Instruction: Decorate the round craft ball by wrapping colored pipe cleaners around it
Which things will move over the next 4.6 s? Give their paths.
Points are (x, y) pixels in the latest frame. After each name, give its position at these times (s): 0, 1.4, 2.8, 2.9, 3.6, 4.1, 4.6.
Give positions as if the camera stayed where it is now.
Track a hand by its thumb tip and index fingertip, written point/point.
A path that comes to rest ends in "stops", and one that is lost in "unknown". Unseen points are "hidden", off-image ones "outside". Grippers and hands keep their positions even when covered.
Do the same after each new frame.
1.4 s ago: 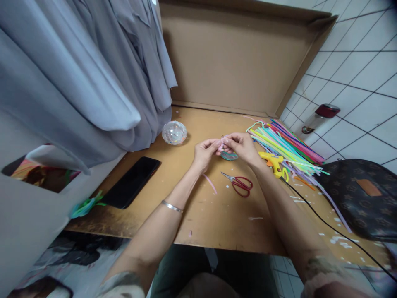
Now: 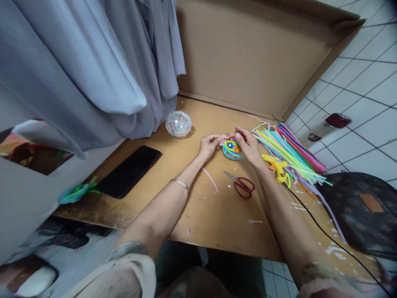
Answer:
left hand: (226, 137)/(223, 140) (230, 147)/(224, 147) (229, 144)/(226, 144) (230, 143)/(227, 144) (232, 141)/(227, 144) (235, 140)/(229, 145) (235, 139)/(230, 144)
right hand: (235, 134)/(232, 130) (232, 140)/(231, 142) (231, 135)/(229, 139) (229, 137)/(229, 140) stops

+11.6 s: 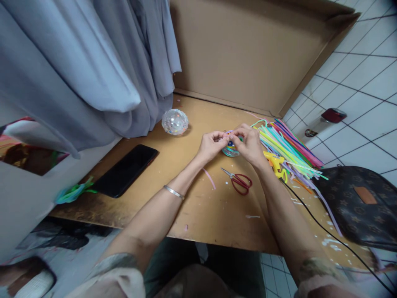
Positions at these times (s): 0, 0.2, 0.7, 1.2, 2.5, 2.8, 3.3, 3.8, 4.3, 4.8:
left hand: (234, 139)/(227, 141) (233, 136)/(228, 139) (233, 136)/(228, 140) (234, 136)/(228, 140) (231, 135)/(227, 139) (232, 136)/(227, 140) (233, 135)/(227, 141) (226, 130)/(226, 135) (229, 133)/(226, 135) (227, 130)/(225, 133)

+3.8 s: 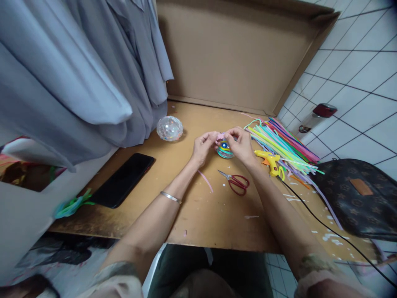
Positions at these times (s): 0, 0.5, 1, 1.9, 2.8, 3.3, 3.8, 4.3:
small twisted pink pipe cleaner piece: (221, 136) (223, 135) (222, 135) (221, 137) (220, 136) (217, 139) (219, 144) (220, 140)
left hand: (218, 133)/(219, 137) (222, 135)/(219, 137) (219, 133)/(218, 136) (223, 136)/(220, 141) (210, 142)/(208, 149) (217, 144)/(215, 146) (224, 147)/(218, 154) (224, 145)/(220, 149)
right hand: (226, 134)/(226, 139) (227, 133)/(226, 138) (222, 133)/(223, 138) (225, 135)/(224, 138) (228, 133)/(226, 137) (225, 134)/(225, 139) (220, 141)/(217, 142) (222, 140)/(221, 145)

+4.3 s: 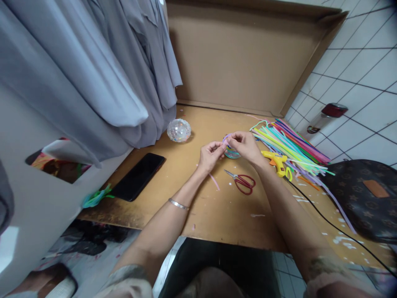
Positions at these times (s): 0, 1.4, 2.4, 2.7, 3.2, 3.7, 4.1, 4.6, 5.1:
left hand: (230, 145)/(226, 149) (225, 142)/(223, 149) (227, 142)/(223, 145) (222, 140)/(219, 145) (227, 144)/(225, 149) stops

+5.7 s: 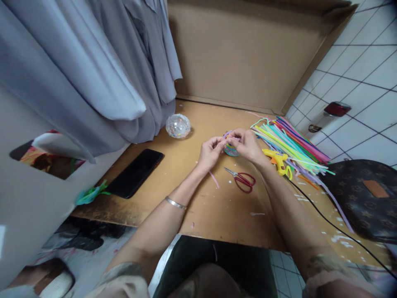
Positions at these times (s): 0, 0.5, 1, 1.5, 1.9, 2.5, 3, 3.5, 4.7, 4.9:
left hand: (232, 139)/(225, 145) (230, 139)/(226, 143) (228, 144)/(227, 146) (228, 137)/(225, 139) (222, 135)/(220, 136) (229, 139)/(228, 142) (226, 138)/(224, 140) stops

